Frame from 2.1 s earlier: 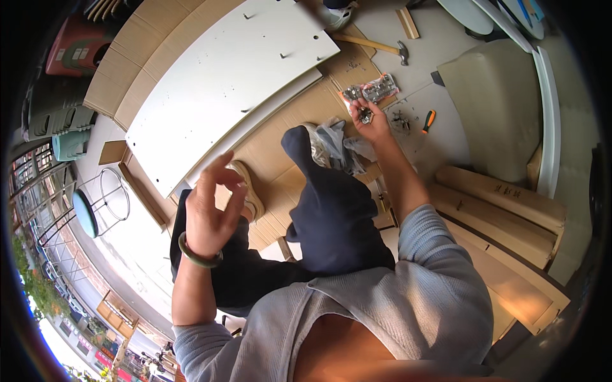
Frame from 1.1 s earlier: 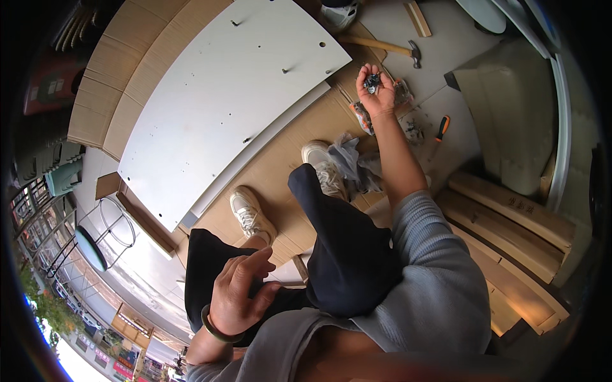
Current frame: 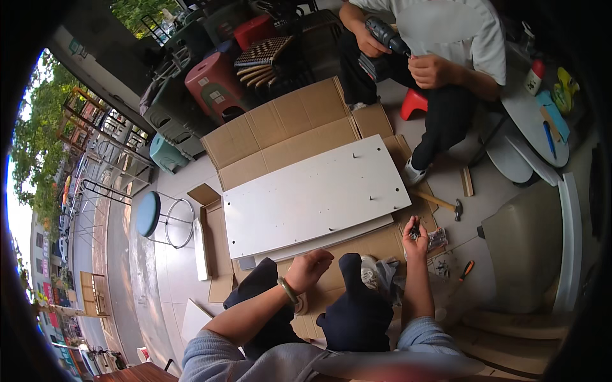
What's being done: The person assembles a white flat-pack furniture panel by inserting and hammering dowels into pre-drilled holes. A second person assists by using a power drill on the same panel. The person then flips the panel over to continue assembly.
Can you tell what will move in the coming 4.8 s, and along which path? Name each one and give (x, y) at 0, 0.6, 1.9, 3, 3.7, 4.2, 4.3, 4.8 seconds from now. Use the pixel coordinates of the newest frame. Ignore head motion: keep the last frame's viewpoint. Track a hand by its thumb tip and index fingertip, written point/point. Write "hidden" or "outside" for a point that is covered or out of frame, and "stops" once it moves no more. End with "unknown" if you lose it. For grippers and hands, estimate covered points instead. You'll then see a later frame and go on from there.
handful of metal bolts and fittings: (415, 231) (441, 258) hidden (407, 276) (428, 294) (404, 283) stops
left hand: (329, 261)/(332, 255) (246, 146)/(225, 97) outside outside (383, 368)/(393, 358) (336, 312)/(341, 300) (325, 305)/(328, 296) (259, 257)/(262, 256)
right hand: (420, 223)/(418, 217) (446, 249)/(444, 242) (414, 263)/(414, 268) (408, 262)/(404, 270) (430, 281)/(428, 285) (406, 272)/(404, 277) (403, 271)/(401, 277) (407, 275)/(401, 281)

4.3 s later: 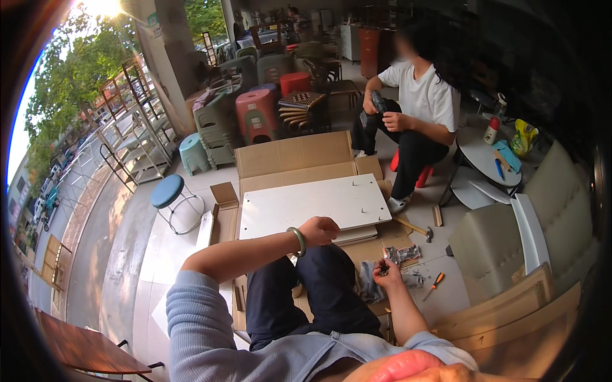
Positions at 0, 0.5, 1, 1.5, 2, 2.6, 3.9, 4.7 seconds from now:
handful of metal bolts and fittings: (383, 268) (386, 269) (388, 272) (386, 271) (390, 272) (398, 269) (392, 272) (384, 269)
left hand: (337, 235)/(337, 232) (284, 216)/(285, 217) (312, 240)/(307, 238) (299, 239)/(295, 239) (312, 232)/(308, 232) (333, 231)/(329, 230) (329, 231)/(325, 231) (325, 232)/(322, 231)
right hand: (385, 258)/(383, 260) (388, 259)/(384, 262) (391, 261)/(386, 262) (390, 259)/(384, 261) (396, 260)/(389, 262) (403, 260)/(399, 261) (398, 263)/(396, 265) (390, 259)/(387, 261)

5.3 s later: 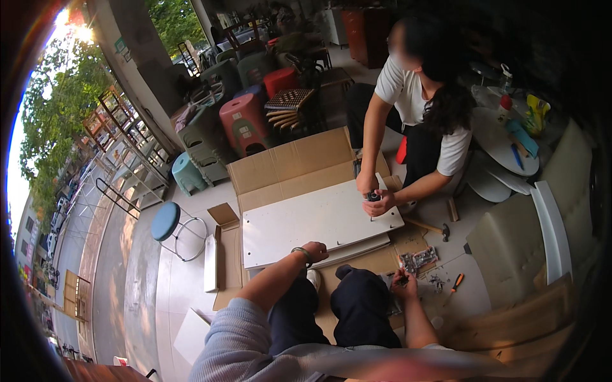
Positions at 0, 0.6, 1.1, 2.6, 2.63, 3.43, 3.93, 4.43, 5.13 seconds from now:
handful of metal bolts and fittings: (402, 280) (395, 260) (389, 261) (413, 243) (413, 242) (411, 242) (410, 239) stops
left hand: (327, 255)/(324, 254) (328, 253)/(325, 254) (302, 265)/(301, 269) (302, 284)/(302, 289) stops
right hand: (404, 270)/(403, 269) (397, 255)/(393, 260) (391, 268)/(387, 271) (420, 248)/(421, 250) (420, 248)/(422, 251) (415, 254)/(418, 249) (421, 251)/(421, 247) (415, 246)/(416, 245) (414, 245)/(416, 244)

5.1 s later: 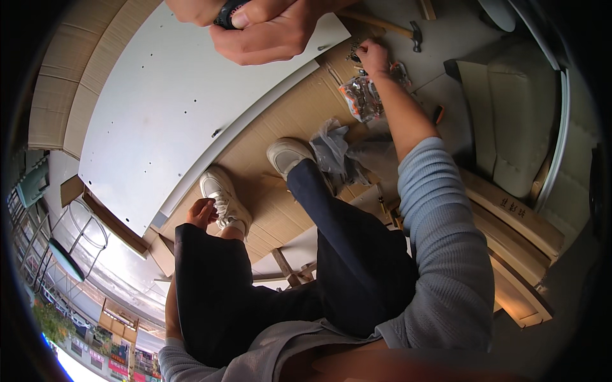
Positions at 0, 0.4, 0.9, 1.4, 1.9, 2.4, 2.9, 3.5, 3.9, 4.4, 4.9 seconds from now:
wooden-handled claw hammer: (388, 25) (388, 25) (388, 25) (388, 25) (388, 25) (388, 25) (388, 25) (388, 25) (387, 34) (407, 138) (197, 189)
left hand: (209, 200)/(214, 201) (211, 199)/(215, 201) (213, 198)/(217, 199) (219, 184)/(223, 184) (222, 187)/(227, 187) (221, 188)/(225, 188) (235, 172)/(237, 171) (314, 115)/(320, 117) (274, 152)/(280, 156) (177, 217)/(182, 218) (164, 177)/(166, 173)
right hand: (358, 49)/(360, 46) (355, 49)/(354, 44) (353, 48)/(354, 43) (352, 48)/(353, 43) (353, 47)/(352, 43) (354, 51)/(356, 48) (353, 48)/(356, 44) (372, 38)/(376, 31) (378, 25)/(382, 32) (396, 123)/(398, 110) (235, 177)/(219, 160)

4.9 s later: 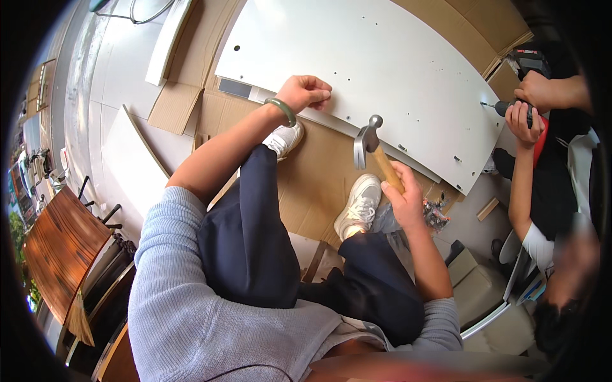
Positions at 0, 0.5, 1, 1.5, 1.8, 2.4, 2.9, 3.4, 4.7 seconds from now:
wooden-handled claw hammer: (382, 162) (375, 131) (373, 141) (368, 151) (368, 151) (381, 152) (425, 203) (391, 144) (385, 152)
small dowel: (330, 96) (334, 74) (336, 74) (337, 75) (338, 73) (338, 74) (337, 73) (330, 67) (336, 75)
left hand: (327, 93)/(328, 93) (333, 78)/(328, 76) (337, 77)/(331, 77) (331, 74)/(330, 73) (332, 74)/(331, 71) (332, 75)/(332, 72) (332, 75)/(333, 72) (329, 68)/(326, 65) (332, 75)/(332, 73)
right hand: (386, 182)/(391, 162) (371, 144)/(370, 131) (367, 153)/(367, 140) (358, 158)/(359, 149) (356, 158)/(358, 150) (374, 153)/(366, 151) (422, 194)/(423, 193) (380, 159)/(382, 149) (373, 162)/(372, 158)

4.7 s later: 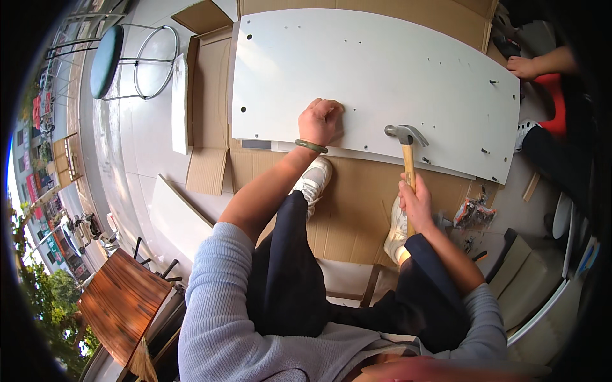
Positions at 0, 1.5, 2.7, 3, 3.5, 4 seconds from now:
wooden-handled claw hammer: (409, 170) (396, 163) (389, 150) (372, 141) (388, 153) (380, 161)
left hand: (339, 108)/(338, 107) (341, 108)/(342, 106) (325, 123)/(318, 109) (308, 128)/(315, 119) (311, 121)/(316, 119) (338, 120)/(335, 111)
right hand: (402, 182)/(401, 177) (389, 180)/(390, 170) (385, 170)/(388, 161) (373, 160)/(378, 150) (385, 173)/(390, 166) (379, 177)/(385, 173)

